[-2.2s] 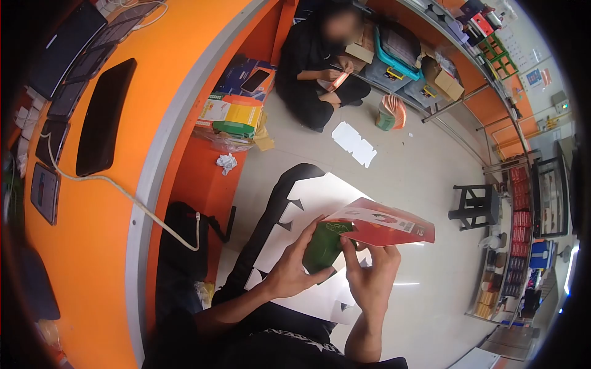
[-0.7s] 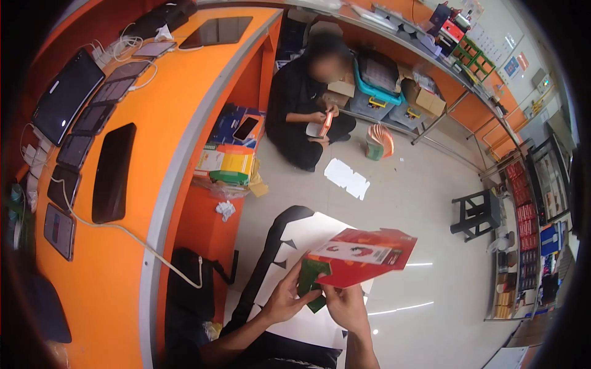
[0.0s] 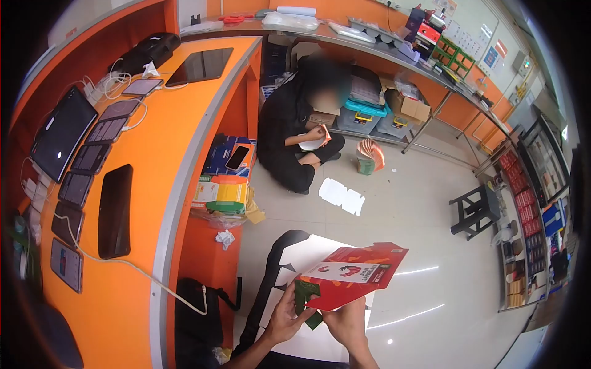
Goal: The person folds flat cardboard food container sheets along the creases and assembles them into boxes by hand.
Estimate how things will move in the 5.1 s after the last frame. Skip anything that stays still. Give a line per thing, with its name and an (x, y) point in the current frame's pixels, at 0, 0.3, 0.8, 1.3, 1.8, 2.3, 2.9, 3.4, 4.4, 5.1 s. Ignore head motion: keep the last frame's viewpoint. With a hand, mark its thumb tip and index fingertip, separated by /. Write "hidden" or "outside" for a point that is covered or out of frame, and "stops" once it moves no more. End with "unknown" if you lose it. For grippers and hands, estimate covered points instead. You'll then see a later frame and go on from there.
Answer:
red and green cardboard food box, white inside: (344, 281) (344, 286) (343, 290) (344, 287) (337, 303) (338, 291) (340, 302) (319, 281) (317, 275) (309, 279)
left hand: (316, 307)/(300, 273) (315, 309)/(294, 269) (323, 318)/(306, 277) (312, 317)/(308, 288) (308, 313)/(301, 289) (310, 317)/(304, 289) (306, 325)/(304, 298) (295, 306)/(284, 285) (297, 306)/(283, 289) (295, 299)/(287, 289)
right hand: (319, 301)/(321, 285) (316, 306)/(323, 287) (317, 308)/(319, 295) (313, 310)/(315, 297) (310, 326)/(312, 305) (308, 316)/(314, 300) (302, 335)/(309, 317) (308, 326)/(308, 312) (319, 325)/(315, 313) (322, 343)/(314, 338)

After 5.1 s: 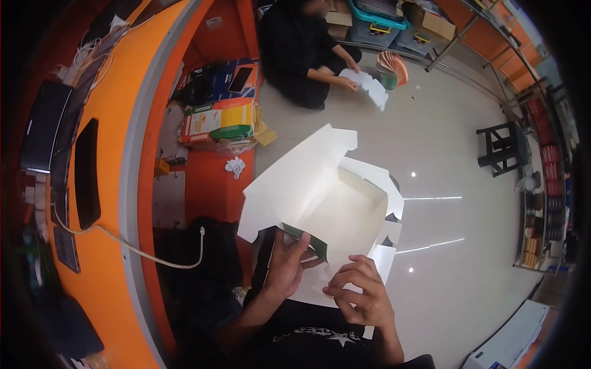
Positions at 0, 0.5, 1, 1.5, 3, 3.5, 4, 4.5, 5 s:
red and green cardboard food box, white inside: (323, 210) (358, 213) (362, 215) (340, 245) (215, 195) stops
red and green cardboard food box, white inside: (385, 194) (385, 194) (385, 194) (385, 194) (385, 194) (385, 194) (385, 194) (349, 231) (349, 233)
left hand: (307, 235)/(298, 222) (323, 252)/(305, 221) (327, 256)/(315, 224) (323, 255)/(312, 211) (210, 208)/(204, 210) unknown
right hand: (337, 295)/(327, 290) (344, 259)/(349, 245) (342, 264)/(338, 243) (408, 228)/(410, 215) outside/(423, 350) unknown

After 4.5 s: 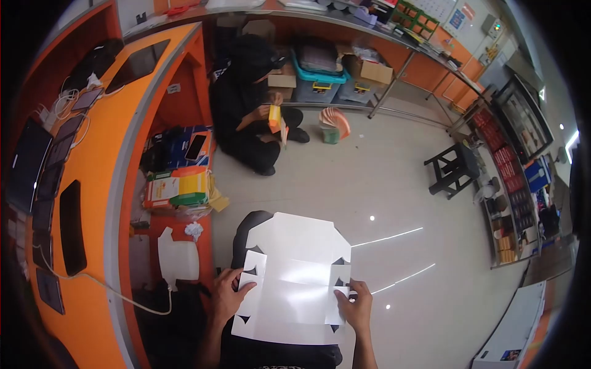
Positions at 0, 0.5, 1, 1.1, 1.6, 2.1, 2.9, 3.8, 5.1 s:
red and green cardboard food box, white inside: (295, 280) (296, 281) (299, 273) (301, 273) (290, 263) (290, 268) (322, 263) (323, 267) (292, 246)
left hand: (255, 284)/(243, 268) (253, 284)/(243, 267) (249, 279)/(255, 269) (246, 281)/(261, 274) (280, 288)/(278, 277) (257, 287)/(244, 282) (288, 272)/(293, 270) (303, 284)/(311, 284) (302, 283)/(314, 274)
right hand: (337, 290)/(349, 277) (339, 299)/(348, 292) (345, 295)/(352, 286) (350, 293)/(355, 287) (322, 298)/(329, 273) (338, 295)/(337, 271) (328, 320)/(333, 301) (314, 321)/(319, 306) (359, 290)/(365, 283)

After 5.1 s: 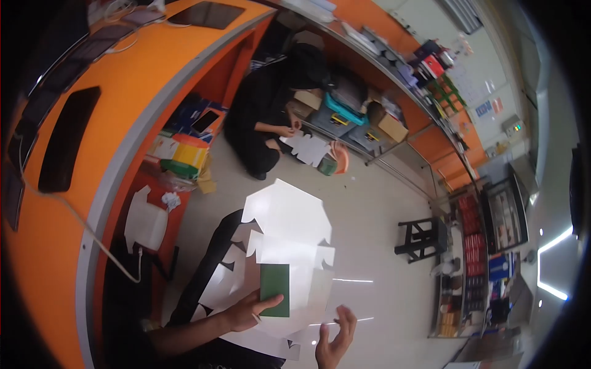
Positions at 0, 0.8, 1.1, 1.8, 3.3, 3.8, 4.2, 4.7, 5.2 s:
red and green cardboard food box, white inside: (288, 256) (277, 256) (293, 260) (287, 265) (281, 262) (295, 267) (301, 272) (301, 270) (323, 282)
left hand: (285, 294)/(294, 289) (276, 304)/(280, 292) (271, 310)/(282, 293) (282, 314)/(284, 307) (276, 316)/(286, 300) (290, 327)/(289, 287) (290, 327)/(286, 289) (290, 327)/(287, 293) (288, 338)/(293, 311)
right hand: (335, 315)/(341, 310) (279, 318)/(299, 303) (280, 336)/(277, 322) (284, 335)/(282, 328) (286, 329)/(291, 312) (279, 328)/(283, 315) (275, 329)/(279, 320) (284, 327)/(302, 305) (278, 308)/(288, 297)

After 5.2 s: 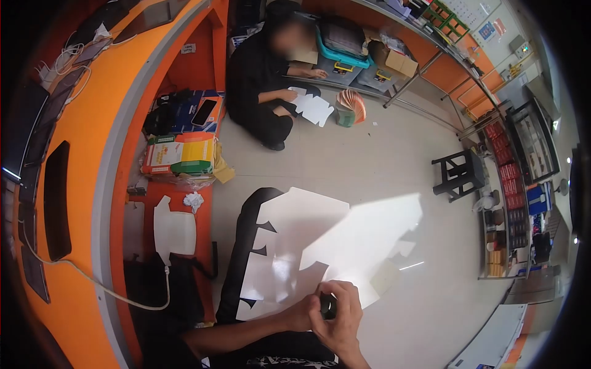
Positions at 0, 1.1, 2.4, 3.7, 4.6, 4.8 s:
red and green cardboard food box, white inside: (362, 254) (360, 269) (352, 275) (354, 272) (218, 186) (284, 252)
left hand: (335, 318)/(337, 287) (333, 310)/(315, 259) (330, 300)/(310, 255) (328, 300)/(321, 259) (192, 232)/(210, 212) (234, 267)/(242, 235)
right hand: (315, 295)/(324, 282) (326, 292)/(335, 288) (326, 296)/(328, 289) (322, 290)/(324, 285) (334, 267)/(334, 262) (355, 247)/(368, 225)

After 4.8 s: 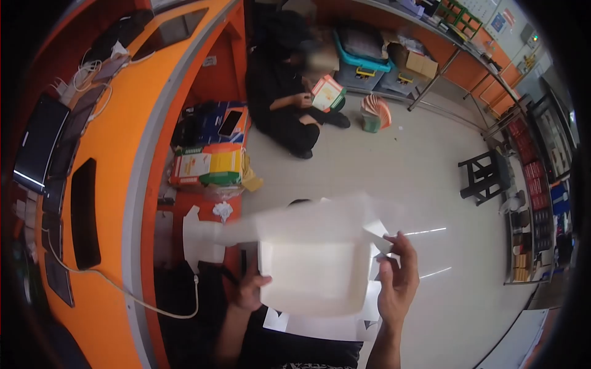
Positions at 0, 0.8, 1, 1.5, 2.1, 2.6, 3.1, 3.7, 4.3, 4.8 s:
red and green cardboard food box, white inside: (312, 263) (354, 272) (354, 271) (352, 270) (349, 271) (351, 276) (347, 280) (334, 281) (217, 206) (188, 236)
left hand: (263, 277)/(271, 246) (361, 321)/(367, 304) (360, 314)/(366, 304) (365, 309)/(369, 301) (367, 308)/(372, 297) (367, 312)/(372, 299) (369, 312)/(373, 301) (365, 316)/(364, 288) (236, 261)/(238, 254) (217, 245)/(212, 244)
right hand: (382, 259)/(395, 237) (383, 293)/(385, 291) (384, 297)/(382, 293) (389, 288)/(389, 281) (382, 294)/(380, 291) (380, 300)/(381, 294) (377, 303)/(376, 299) (363, 307)/(363, 296) (333, 291)/(332, 275) (319, 301)/(328, 282)

